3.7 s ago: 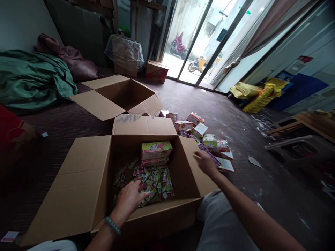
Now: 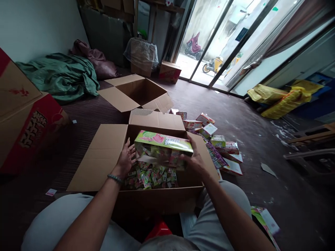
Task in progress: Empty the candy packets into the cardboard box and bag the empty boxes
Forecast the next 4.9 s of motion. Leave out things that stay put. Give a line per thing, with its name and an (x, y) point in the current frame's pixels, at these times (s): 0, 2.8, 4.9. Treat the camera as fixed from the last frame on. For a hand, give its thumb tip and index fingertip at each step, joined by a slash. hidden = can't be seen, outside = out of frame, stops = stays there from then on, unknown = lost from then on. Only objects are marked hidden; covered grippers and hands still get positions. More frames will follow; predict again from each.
green and pink candy box: hidden (164, 152) (159, 146)
left hand: (130, 140)/(140, 142) (144, 147)/(142, 149) (130, 140)/(143, 139)
right hand: (177, 156)/(184, 135) (154, 155)/(155, 151) (187, 136)/(182, 140)

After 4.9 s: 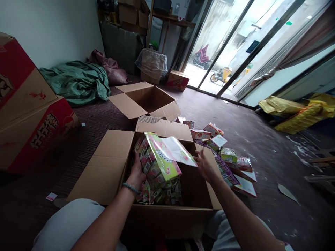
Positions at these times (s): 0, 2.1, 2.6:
left hand: (136, 149)/(150, 149) (204, 210)/(207, 209) (188, 196)/(190, 195)
right hand: (197, 150)/(191, 153) outside (215, 179)/(216, 174)

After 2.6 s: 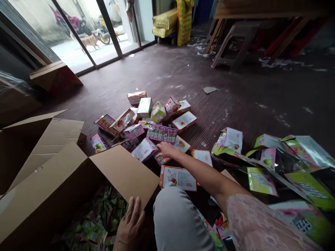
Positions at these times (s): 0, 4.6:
orange and white candy box: (178, 178) outside
right hand: (158, 158)/(157, 148) outside

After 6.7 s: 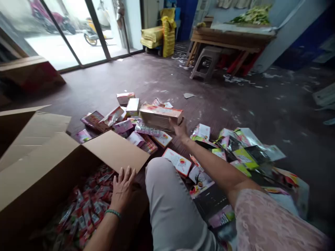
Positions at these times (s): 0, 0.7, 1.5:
orange and white candy box: (161, 116) (177, 129) (177, 129)
orange and white candy box: (177, 161) (176, 155) (167, 159)
right hand: (171, 118)/(177, 114) (170, 164)/(172, 149) (151, 137)/(148, 123)

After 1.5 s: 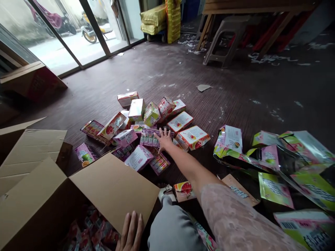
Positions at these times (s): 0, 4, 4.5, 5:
purple passion fruit candy box: (153, 138) outside hidden outside
left hand: (137, 234)/(142, 218) outside unknown
right hand: (160, 150)/(155, 132) outside outside unknown

